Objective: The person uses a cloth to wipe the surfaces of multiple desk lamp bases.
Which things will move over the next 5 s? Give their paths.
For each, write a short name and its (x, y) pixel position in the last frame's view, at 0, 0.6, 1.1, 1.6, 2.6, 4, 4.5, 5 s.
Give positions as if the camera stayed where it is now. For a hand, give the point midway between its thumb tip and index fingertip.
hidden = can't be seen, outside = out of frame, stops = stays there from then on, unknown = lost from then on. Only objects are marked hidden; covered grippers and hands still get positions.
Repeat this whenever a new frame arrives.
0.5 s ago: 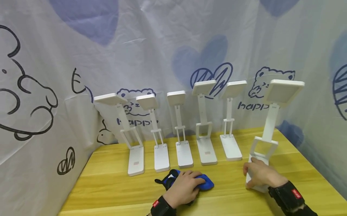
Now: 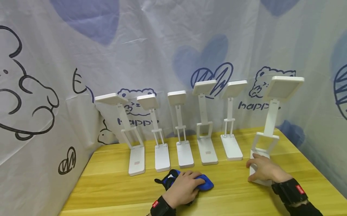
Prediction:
white folding desk lamp: (268, 130) (265, 120) (263, 115) stops
blue cloth with black trim: (187, 181) (187, 181) (187, 181) (187, 181) (189, 185) (199, 187) (203, 192) hidden
right hand: (242, 170) (244, 161) (243, 156) (244, 155) (221, 153) (205, 167) (204, 172) unknown

